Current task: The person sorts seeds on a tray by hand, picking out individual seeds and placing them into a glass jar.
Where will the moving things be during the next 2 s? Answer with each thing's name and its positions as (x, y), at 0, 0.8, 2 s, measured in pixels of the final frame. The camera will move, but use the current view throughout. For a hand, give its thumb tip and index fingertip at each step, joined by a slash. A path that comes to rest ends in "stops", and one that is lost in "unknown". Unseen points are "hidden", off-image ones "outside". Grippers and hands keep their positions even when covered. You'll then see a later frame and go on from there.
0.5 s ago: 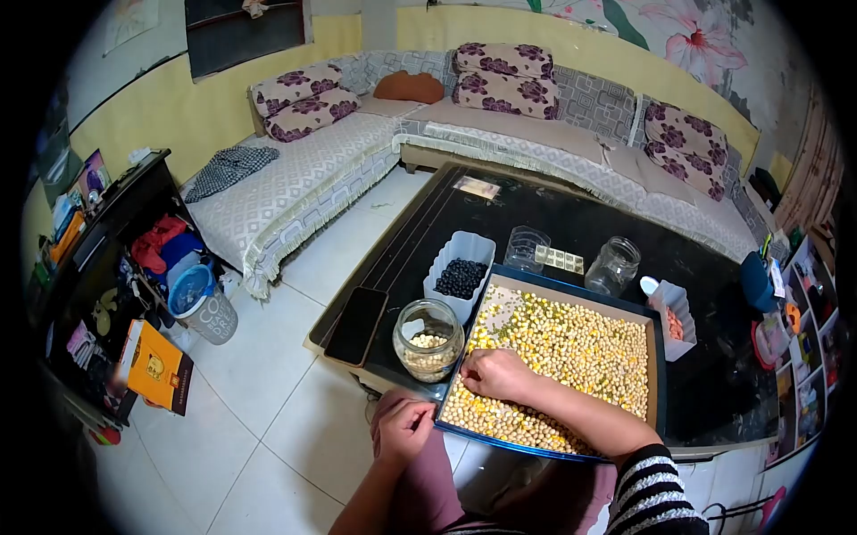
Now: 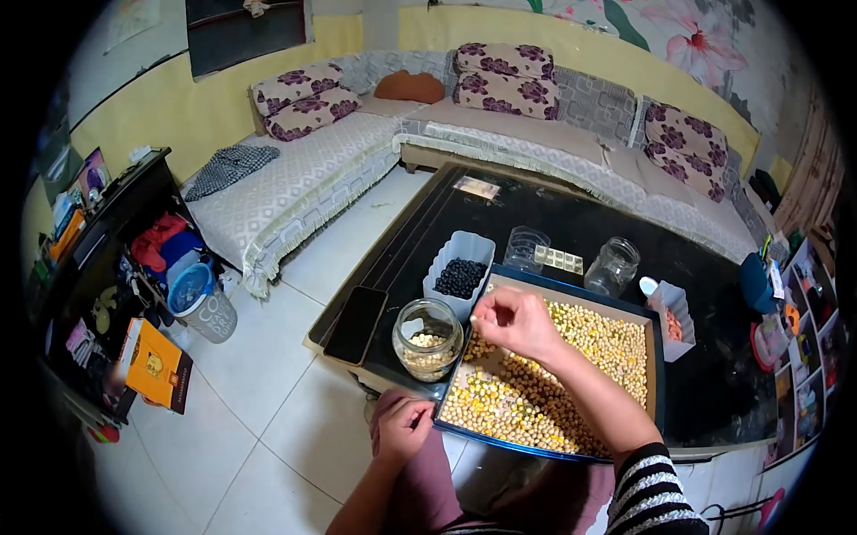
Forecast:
right hand: (478, 323)/(483, 317) (461, 377)/(466, 372) (472, 355)/(473, 350)

